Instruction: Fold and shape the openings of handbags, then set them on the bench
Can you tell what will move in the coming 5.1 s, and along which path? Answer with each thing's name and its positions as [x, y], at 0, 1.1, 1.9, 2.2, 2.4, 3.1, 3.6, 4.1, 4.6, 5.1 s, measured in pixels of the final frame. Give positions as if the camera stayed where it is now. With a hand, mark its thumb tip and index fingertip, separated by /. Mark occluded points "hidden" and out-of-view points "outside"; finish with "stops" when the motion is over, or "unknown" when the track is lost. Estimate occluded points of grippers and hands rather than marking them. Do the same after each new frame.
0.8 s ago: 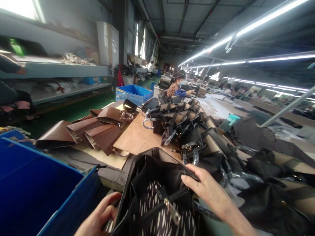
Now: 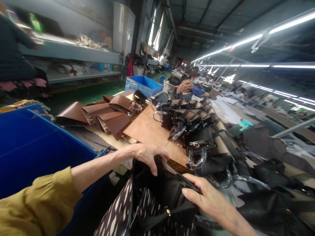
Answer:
black handbag: [163, 200] [174, 200] [175, 199] [176, 198] [175, 197] [173, 197] [172, 198] [175, 197] [174, 195] [174, 193]
left hand: [155, 177]/[170, 159] [163, 171]/[170, 172] [168, 174]/[169, 174] [172, 175]/[172, 177] [172, 174]/[173, 179] [169, 181]/[172, 187] [169, 183]/[177, 182] [174, 179]/[181, 188] [174, 171]/[176, 177] [172, 165]/[171, 168]
right hand: [184, 190]/[179, 185] [193, 193]/[189, 192] [189, 190]/[186, 188] [187, 187]/[185, 186] [187, 187]/[183, 185] [185, 183]/[178, 177] [186, 180]/[179, 175] [189, 180]/[184, 178] [188, 175]/[189, 186] [189, 175]/[192, 186]

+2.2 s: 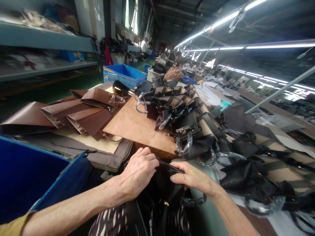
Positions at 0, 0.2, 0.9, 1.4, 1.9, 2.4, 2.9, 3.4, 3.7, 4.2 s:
black handbag: [160, 194] [160, 193] [157, 194] [157, 195] [161, 193] [160, 190] [160, 187] [163, 191] [162, 191] [160, 190]
left hand: [156, 169]/[156, 172] [156, 169]/[158, 173] [152, 178]/[155, 185] [153, 179]/[162, 177] [159, 173]/[166, 181] [159, 164]/[162, 170] [157, 158]/[156, 161] [160, 171]/[169, 167] [160, 171]/[172, 173] unknown
right hand: [172, 180]/[170, 179] [171, 180]/[168, 177] [170, 176]/[164, 169] [171, 171]/[165, 168] [175, 171]/[169, 170] [173, 166]/[175, 176] [175, 165]/[178, 175] [175, 165]/[174, 173] [175, 165]/[174, 173] [172, 165]/[175, 174]

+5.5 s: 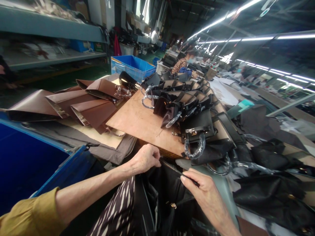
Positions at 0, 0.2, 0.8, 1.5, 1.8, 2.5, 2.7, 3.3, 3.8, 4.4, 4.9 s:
black handbag: [163, 199] [164, 198] [163, 197] [167, 202] [166, 207] [161, 204] [159, 204] [161, 211] [170, 206] [160, 235] [161, 235]
left hand: [160, 164]/[157, 164] [159, 164]/[157, 163] [158, 164]/[158, 162] [160, 165]/[165, 167] [159, 167]/[164, 172] [157, 167]/[161, 171] [156, 167]/[161, 171] [160, 174]/[165, 162] [162, 219]/[161, 209] [136, 210]/[137, 166] outside/[134, 214]
right hand: [182, 176]/[183, 185] [182, 176]/[183, 186] [182, 177]/[184, 187] [189, 177]/[189, 188] [192, 178]/[187, 181] [181, 172]/[179, 179] [176, 173]/[175, 176] [169, 170]/[170, 176] [175, 166]/[179, 173] [183, 204]/[187, 216] [184, 218]/[189, 221]

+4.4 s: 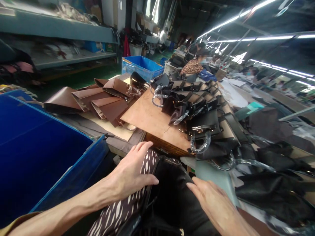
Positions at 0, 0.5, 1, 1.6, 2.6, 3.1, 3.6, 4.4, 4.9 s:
black handbag: [171, 202] [171, 205] [169, 207] [168, 214] [159, 210] stops
left hand: [154, 180]/[154, 150] [155, 212]/[150, 187] [150, 209]/[149, 199] [141, 206]/[146, 198] [141, 213]/[145, 192] [138, 213]/[144, 194] [142, 208]/[144, 192] [140, 206]/[143, 188] [139, 207]/[143, 186]
right hand: [190, 185]/[192, 195] [190, 196]/[194, 200] [187, 204]/[191, 203] [194, 194]/[184, 175] [159, 200]/[144, 190] [156, 211]/[148, 210] [157, 195]/[146, 187] [158, 196]/[150, 186] [157, 209]/[142, 195]

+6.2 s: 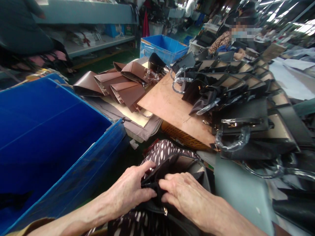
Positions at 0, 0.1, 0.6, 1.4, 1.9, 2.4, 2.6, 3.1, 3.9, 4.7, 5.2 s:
black handbag: [175, 201] [174, 201] [173, 201] [174, 202] [176, 198] [176, 196] [177, 195] [177, 194] [175, 195] [177, 191] [203, 234]
left hand: [153, 193]/[158, 175] [153, 194]/[158, 174] [153, 193]/[157, 174] [155, 186]/[158, 183] [156, 174]/[157, 179] [157, 171]/[159, 171] [158, 173]/[158, 165] [159, 174]/[159, 167] [158, 172]/[158, 165] [170, 164]/[177, 167] [172, 177]/[182, 185]
right hand: [167, 196]/[165, 199] [168, 194]/[166, 199] [170, 195]/[161, 197] [171, 173]/[170, 184] [168, 170]/[169, 175] [176, 163]/[175, 172] [178, 160]/[176, 167] [177, 158]/[174, 150] [175, 155]/[174, 158] [203, 188]/[213, 157] [247, 225]/[219, 202]

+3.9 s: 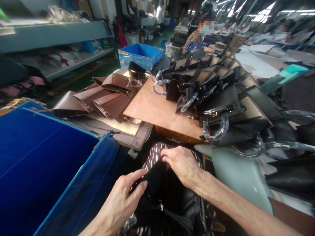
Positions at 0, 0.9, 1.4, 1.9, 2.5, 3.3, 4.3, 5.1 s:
black handbag: [168, 199] [169, 195] [195, 234] [178, 212] [178, 213] [174, 213] [174, 214] [181, 213]
left hand: [147, 180]/[149, 173] [158, 169]/[167, 170] [156, 183]/[169, 188] [160, 175]/[166, 177] [164, 172]/[176, 170] [167, 169]/[171, 174] [177, 177]/[180, 174] [182, 175]/[189, 172]
right hand: [164, 158]/[164, 162] [193, 185]/[197, 151] [234, 211]/[209, 195] [214, 204]/[205, 170] [195, 175]/[185, 168] [189, 170]/[181, 172] [182, 170]/[177, 174] [205, 175]/[198, 177]

